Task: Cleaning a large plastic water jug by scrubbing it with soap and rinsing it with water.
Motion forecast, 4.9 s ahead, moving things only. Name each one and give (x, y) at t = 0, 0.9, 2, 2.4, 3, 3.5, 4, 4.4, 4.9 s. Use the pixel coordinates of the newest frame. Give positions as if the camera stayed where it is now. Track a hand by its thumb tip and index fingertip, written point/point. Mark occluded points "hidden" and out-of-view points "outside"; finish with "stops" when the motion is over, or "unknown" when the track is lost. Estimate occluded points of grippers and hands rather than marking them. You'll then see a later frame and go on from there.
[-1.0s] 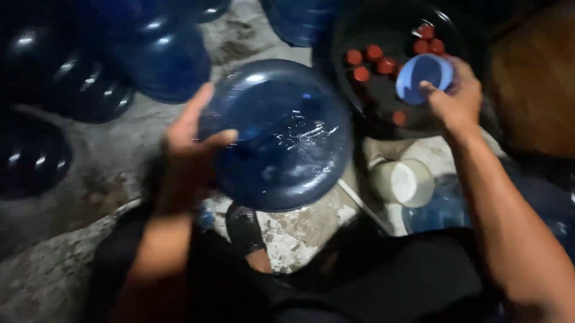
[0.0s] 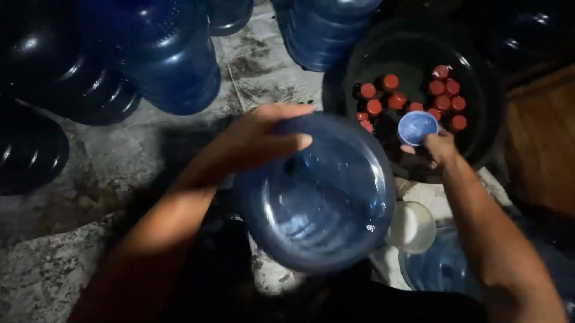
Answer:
large blue plastic water jug: (313, 191) (294, 199) (321, 226) (302, 198) (309, 180) (311, 184) (335, 189) (298, 198) (317, 196)
small light blue plastic cup: (418, 128) (410, 140) (366, 129) (446, 144) (411, 132) (403, 136) (453, 139) (432, 145) (419, 143)
left hand: (307, 149)/(313, 113) (274, 146)/(291, 111) (317, 181)/(330, 138) (274, 148)/(290, 146) (245, 118)/(267, 119) (225, 145)/(234, 141) (196, 111)/(209, 117) (288, 149)/(283, 133) (352, 193)/(341, 169)
right hand: (426, 143)/(419, 130) (412, 155)/(421, 114) (371, 153)/(404, 104) (445, 164)/(487, 126) (415, 141)/(447, 123) (414, 149)/(431, 115) (460, 145)/(466, 131) (433, 153)/(449, 132) (418, 150)/(433, 131)

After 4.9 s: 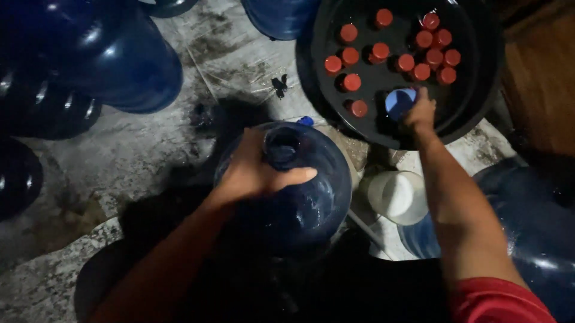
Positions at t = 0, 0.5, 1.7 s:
large blue plastic water jug: (284, 187) (290, 186) (290, 214)
small light blue plastic cup: (402, 103) (389, 104) (377, 131)
left hand: (319, 178)/(306, 153) (323, 160)/(314, 135) (320, 174)/(318, 147)
right hand: (401, 111)/(414, 88) (401, 117)/(395, 106) (380, 147)/(396, 102)

